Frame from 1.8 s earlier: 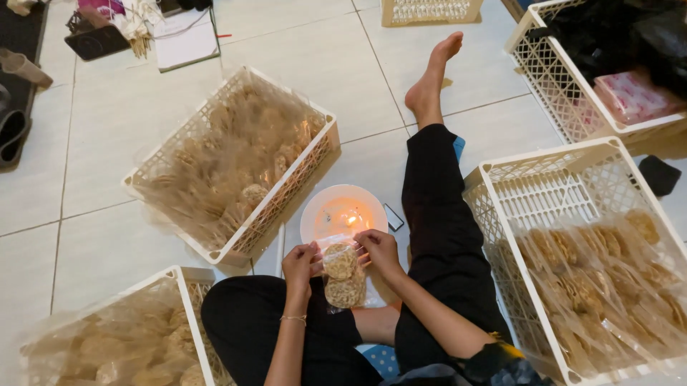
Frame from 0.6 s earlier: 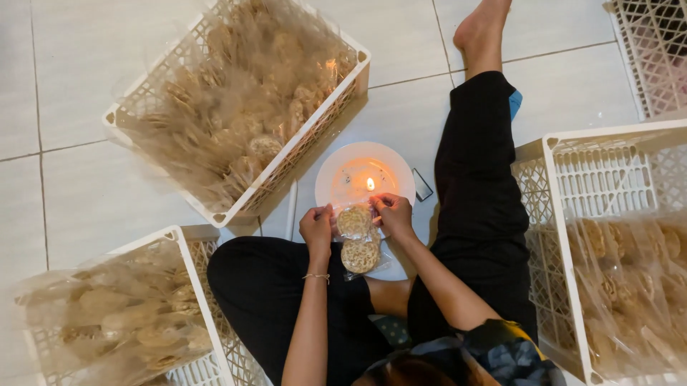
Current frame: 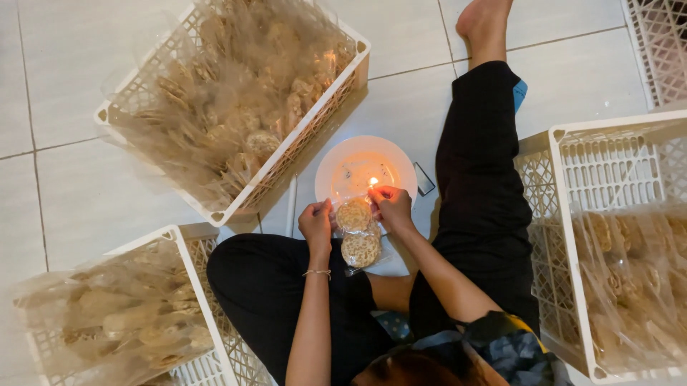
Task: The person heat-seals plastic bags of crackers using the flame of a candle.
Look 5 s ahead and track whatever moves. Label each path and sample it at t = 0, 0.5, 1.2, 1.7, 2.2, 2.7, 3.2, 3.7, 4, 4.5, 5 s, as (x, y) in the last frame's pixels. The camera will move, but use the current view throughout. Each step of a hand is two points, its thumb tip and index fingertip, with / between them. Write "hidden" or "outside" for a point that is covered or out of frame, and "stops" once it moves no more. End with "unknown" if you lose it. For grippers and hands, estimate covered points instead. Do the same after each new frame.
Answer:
clear plastic bag of round crackers: (357, 232) (357, 232) (358, 231) (358, 232) (358, 231) (359, 229) (363, 231) (360, 244) (353, 249) (354, 259) (352, 258)
left hand: (328, 201)/(328, 205) (329, 200)/(329, 204) (333, 198)/(333, 202) (334, 198)/(333, 201) (334, 197)/(333, 200) (335, 195)/(335, 199) (335, 197)/(336, 201) (329, 219)/(334, 225) (322, 228)/(328, 230) (325, 237)/(331, 240) (323, 237)/(329, 237)
right hand: (371, 191)/(369, 198) (372, 191)/(369, 197) (376, 191)/(373, 197) (377, 190)/(374, 195) (376, 189)/(373, 196) (380, 188)/(376, 193) (383, 191)/(380, 192) (384, 213)/(376, 215) (377, 220)/(373, 216) (373, 229)/(368, 227) (373, 230)/(368, 219)

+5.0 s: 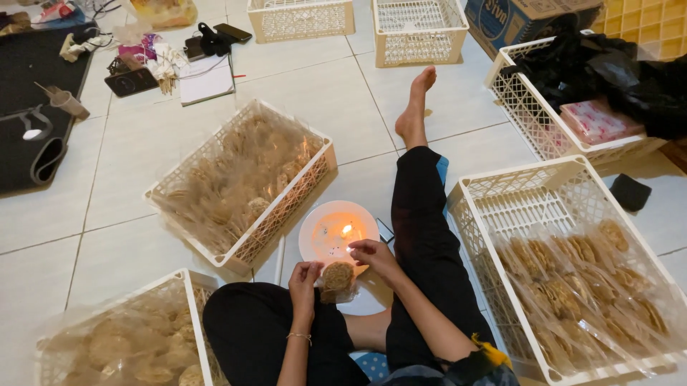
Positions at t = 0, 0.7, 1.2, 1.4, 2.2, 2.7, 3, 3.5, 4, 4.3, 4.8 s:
left hand: (314, 264)/(319, 265) (317, 264)/(321, 267) (317, 264)/(322, 267) (317, 264)/(323, 267) (318, 263)/(324, 265) (319, 260)/(324, 263) (322, 259)/(325, 260) (323, 252)/(326, 256) (321, 246)/(322, 250) stops
right hand: (352, 255)/(349, 248) (358, 254)/(355, 240) (358, 256)/(354, 241) (358, 255)/(355, 241) (355, 252)/(354, 256) (356, 252)/(354, 254) (356, 250)/(355, 250) (360, 246)/(359, 248) stops

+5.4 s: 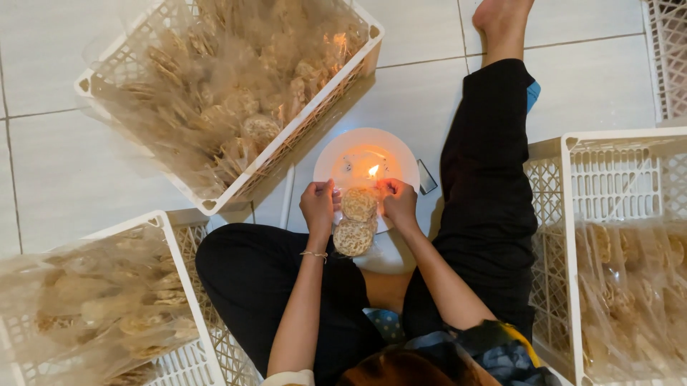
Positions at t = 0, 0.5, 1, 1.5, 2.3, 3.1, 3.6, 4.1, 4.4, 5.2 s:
clear plastic bag of round crackers: (356, 221) (358, 222) (361, 221) (362, 224) (363, 236) (365, 246) (363, 243) (362, 245) (360, 248) (354, 244)
left hand: (330, 182)/(333, 187) (333, 184)/(334, 189) (336, 183)/(338, 189) (340, 185)/(342, 190) (339, 198)/(340, 204) (352, 207)/(352, 210) (349, 205)/(348, 209) (345, 207)/(345, 212) (342, 208)/(342, 214) (331, 207)/(333, 212)
right hand: (383, 183)/(378, 187) (385, 185)/(379, 189) (386, 185)/(383, 189) (392, 188)/(388, 191) (391, 201)/(390, 199) (375, 213)/(377, 197) (375, 214)/(380, 192) (379, 215)/(384, 193) (379, 217)/(382, 199) (384, 214)/(379, 214)

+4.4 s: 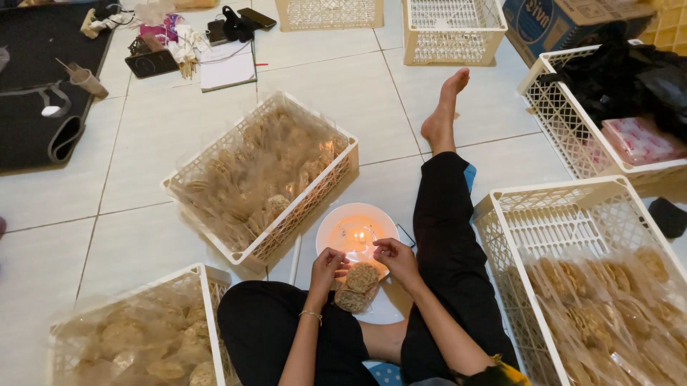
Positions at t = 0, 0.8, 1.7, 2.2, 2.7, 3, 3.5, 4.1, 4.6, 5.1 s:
right hand: (371, 258)/(373, 243) (376, 257)/(373, 259) (374, 249)/(373, 253) (377, 248)/(375, 251) (376, 244)/(374, 248) (376, 245)/(374, 248) (373, 245)/(372, 249) stops

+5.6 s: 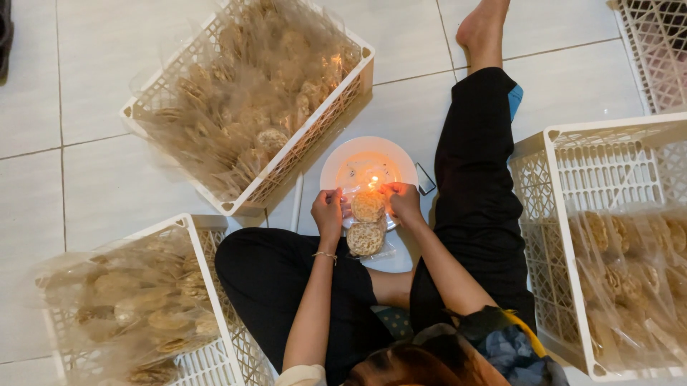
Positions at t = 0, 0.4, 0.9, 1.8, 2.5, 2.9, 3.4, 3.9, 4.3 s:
clear plastic bag of round crackers: (367, 222) (366, 228) (360, 243) (350, 261) (347, 259) (341, 253) (340, 250) (343, 250) (350, 256)
left hand: (337, 190)/(339, 194) (337, 195)/(341, 200) (334, 210)/(337, 215) (325, 243)/(329, 244) (323, 238)/(324, 239) (312, 234)/(316, 235) (309, 231)/(313, 232) (310, 231)/(313, 233) (309, 254)/(298, 244)
right hand: (382, 186)/(381, 191) (388, 188)/(385, 194) (384, 208)/(382, 208) (358, 241)/(356, 230) (354, 239)/(351, 226) (353, 228)/(348, 223) (350, 226)/(344, 223) (355, 223)/(348, 223) (361, 222)/(356, 224)

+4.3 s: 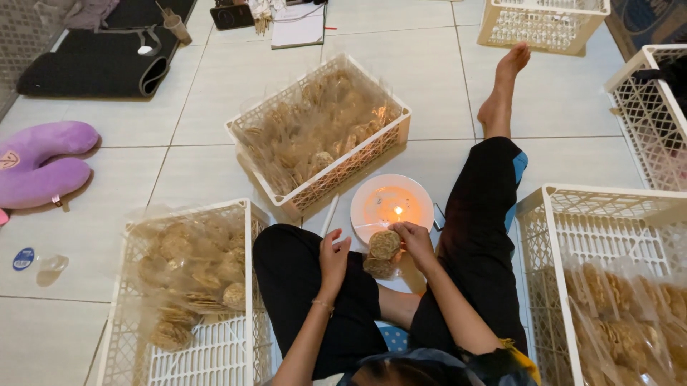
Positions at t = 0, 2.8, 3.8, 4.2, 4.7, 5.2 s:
clear plastic bag of round crackers: (382, 252) (406, 257) (406, 254) (408, 258) (408, 255) (406, 248)
left hand: (350, 238)/(342, 231) (321, 375)/(331, 354) (386, 221)/(383, 223) (387, 224)/(384, 227) (389, 222)/(387, 225) (387, 216)/(388, 219)
right hand: (396, 224)/(392, 227) (420, 225)/(415, 230) (420, 222)/(417, 227) (422, 228)/(420, 233) (422, 227)/(421, 232) (423, 223)/(422, 227)

